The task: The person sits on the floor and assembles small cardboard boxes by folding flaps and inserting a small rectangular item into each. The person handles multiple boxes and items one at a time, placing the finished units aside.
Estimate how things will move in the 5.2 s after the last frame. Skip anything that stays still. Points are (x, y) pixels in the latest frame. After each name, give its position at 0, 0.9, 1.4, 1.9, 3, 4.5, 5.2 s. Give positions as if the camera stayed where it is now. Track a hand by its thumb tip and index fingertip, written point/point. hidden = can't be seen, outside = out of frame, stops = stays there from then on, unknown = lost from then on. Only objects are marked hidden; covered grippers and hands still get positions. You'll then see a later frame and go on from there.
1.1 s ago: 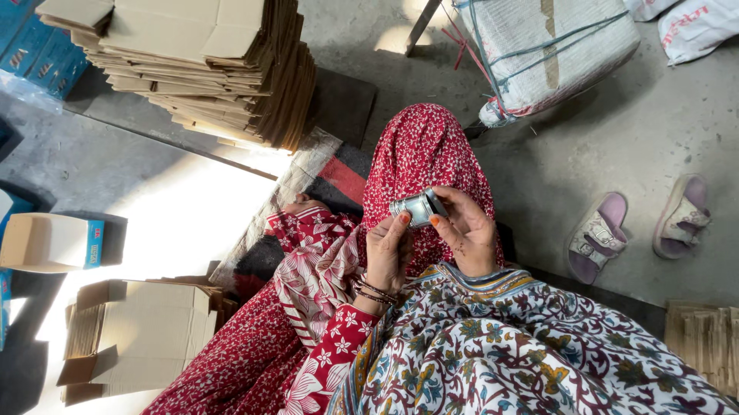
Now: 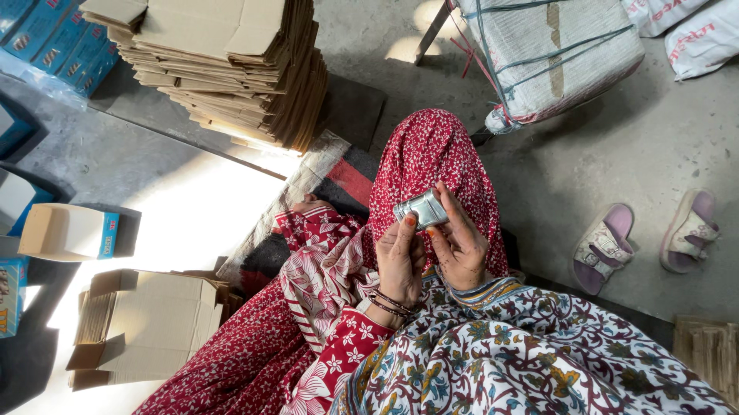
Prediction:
small silver container: (421, 210) (422, 194) (361, 158) (335, 121) (330, 158) hidden hidden
left hand: (407, 219)/(415, 230) (414, 212)/(421, 223) (334, 229)/(357, 249) (311, 255)/(331, 274) (322, 247)/(342, 266) (300, 234)/(319, 251) (316, 207)/(336, 231)
right hand: (431, 226)/(445, 188) (427, 202)/(429, 173) (356, 152)/(350, 134) (323, 127)/(317, 107) (315, 178)/(303, 164) (296, 162)/(295, 131) (301, 155)/(294, 110)

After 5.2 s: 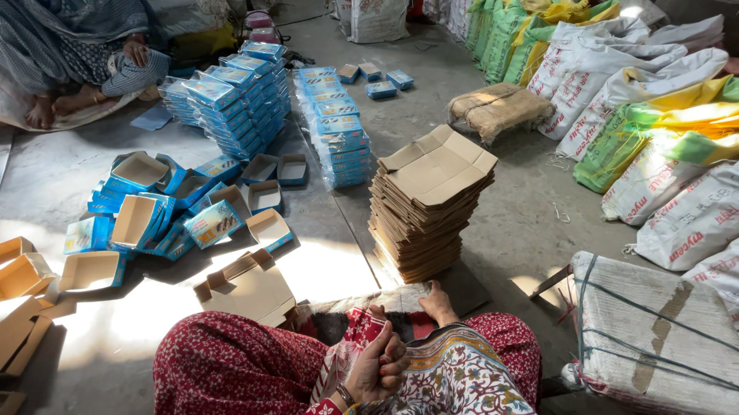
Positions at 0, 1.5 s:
left hand: (386, 325)/(384, 354) (405, 288)/(426, 295)
right hand: (406, 288)/(424, 262) (444, 327)/(448, 307)

